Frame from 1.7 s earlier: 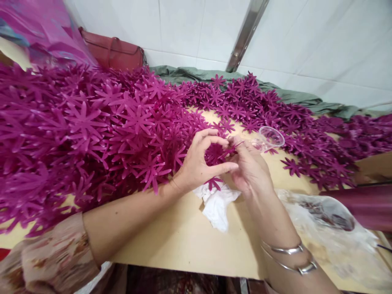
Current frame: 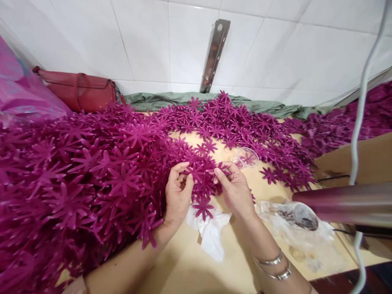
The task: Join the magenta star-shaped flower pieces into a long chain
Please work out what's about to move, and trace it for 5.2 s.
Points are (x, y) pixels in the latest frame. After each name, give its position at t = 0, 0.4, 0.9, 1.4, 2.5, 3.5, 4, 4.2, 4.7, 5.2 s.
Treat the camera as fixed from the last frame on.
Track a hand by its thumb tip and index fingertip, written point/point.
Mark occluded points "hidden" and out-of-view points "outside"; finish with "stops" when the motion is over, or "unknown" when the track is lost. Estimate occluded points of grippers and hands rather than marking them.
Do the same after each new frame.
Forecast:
magenta star-shaped flower piece: hidden hidden hidden (207, 148) (217, 163) (221, 165) (225, 163) (227, 164) (219, 165) (223, 161)
chain of magenta flowers: (199, 170) (200, 171) (196, 170) (186, 166) (163, 147) (186, 155) (188, 156) (180, 156) (162, 148) (184, 150)
left hand: (191, 174)/(187, 165) (202, 180)/(201, 174) (198, 183)/(198, 174) (216, 197)/(221, 190) (185, 171)/(176, 156) (200, 178)/(203, 171) (210, 173)/(217, 167) (213, 168)/(216, 161) (186, 153)/(187, 150) (210, 159)/(211, 147)
right hand: (214, 168)/(217, 169) (210, 172)/(213, 171) (213, 174)/(205, 168) (215, 153)/(207, 145) (223, 168)/(218, 166) (224, 167)/(219, 166) (230, 166)/(227, 163) (233, 166)/(228, 163) (226, 169)/(222, 167) (228, 164)/(227, 162)

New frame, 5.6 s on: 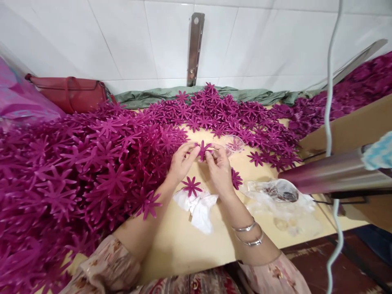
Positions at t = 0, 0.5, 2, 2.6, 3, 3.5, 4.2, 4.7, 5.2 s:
magenta star-shaped flower piece: (203, 150) (200, 151) (204, 155) (211, 153) (212, 153) (198, 153) (204, 157) hidden hidden
small stack of magenta flower pieces: (235, 178) (235, 178) (235, 178) (235, 178) (235, 178) (235, 178) (231, 178) (201, 157) (202, 152)
left hand: (197, 147)/(199, 146) (201, 150)/(197, 156) (205, 157)/(206, 153) (204, 153)/(207, 151) (207, 155)/(211, 157) (205, 156)/(199, 151) (197, 152)/(197, 147) (192, 147)/(193, 143) (200, 153)/(197, 147)
right hand: (206, 151)/(208, 147) (199, 158)/(204, 140) (204, 155)/(204, 152) (208, 152)/(206, 146) (209, 151)/(206, 154) (202, 159)/(203, 146) (240, 184)/(232, 175) (207, 160)/(200, 162) (206, 156)/(205, 157)

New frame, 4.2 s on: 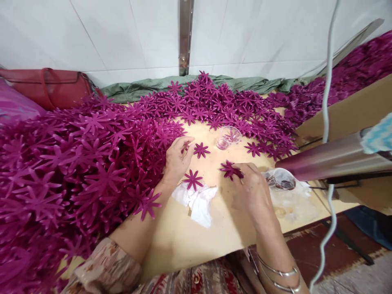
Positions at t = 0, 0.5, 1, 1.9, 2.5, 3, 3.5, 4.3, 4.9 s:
small stack of magenta flower pieces: (230, 170) (198, 150) (198, 145) (199, 146) (200, 147) (197, 145) (192, 143) (198, 145) (198, 144)
right hand: (238, 175)/(230, 167) (204, 153)/(197, 156) (203, 149)/(202, 150) (203, 147)/(201, 149) (206, 146)/(204, 151) (211, 144)/(211, 148) (208, 144)/(210, 140) (204, 146)/(202, 148) (203, 146)/(202, 148)

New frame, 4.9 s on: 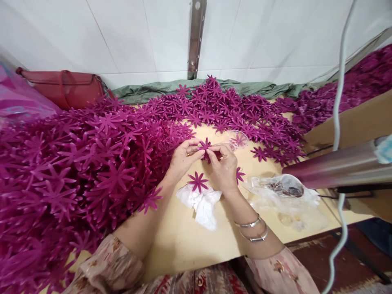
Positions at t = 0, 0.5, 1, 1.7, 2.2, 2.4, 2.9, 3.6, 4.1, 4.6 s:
left hand: (206, 152)/(199, 143) (206, 150)/(200, 146) (205, 147)/(201, 147) (204, 149)/(200, 151) (183, 138)/(180, 137) (186, 136)/(187, 137) (203, 148)/(203, 146) (199, 143)/(195, 143) (200, 145)/(200, 148) unknown
right hand: (210, 149)/(208, 151) (208, 150)/(208, 149) (209, 150)/(207, 153) (209, 147)/(209, 154) (219, 144)/(219, 147) (225, 139)/(215, 146) (205, 149)/(207, 150) (208, 147)/(210, 148) (214, 148)/(211, 147) (200, 134)/(194, 122)

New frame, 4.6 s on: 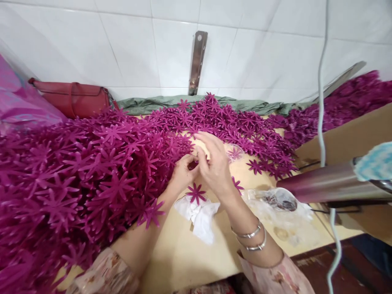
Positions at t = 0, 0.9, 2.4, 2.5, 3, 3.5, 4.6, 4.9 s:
small stack of magenta flower pieces: (199, 156) (198, 154) (203, 160) (203, 159) (203, 159) (215, 157) (203, 159) (202, 158)
right hand: (200, 148)/(195, 136) (229, 144)/(227, 153) (208, 160)/(204, 158) (208, 160)/(206, 156) (208, 160)/(204, 158) (219, 157)/(217, 155) (207, 162)/(210, 153) (207, 161)/(204, 156)

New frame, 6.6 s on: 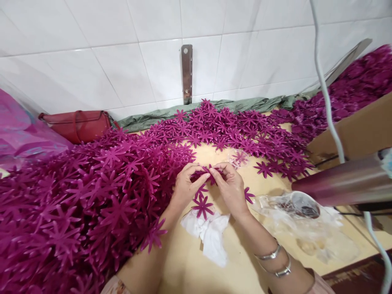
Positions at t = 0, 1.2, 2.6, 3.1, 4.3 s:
left hand: (207, 174)/(207, 171) (178, 165)/(179, 154) (206, 175)/(208, 168) (198, 170)/(199, 170) (203, 171)/(203, 172)
right hand: (211, 169)/(212, 170) (204, 173)/(208, 167) (208, 171)/(214, 169) (205, 171)/(212, 171) (209, 170)/(209, 168)

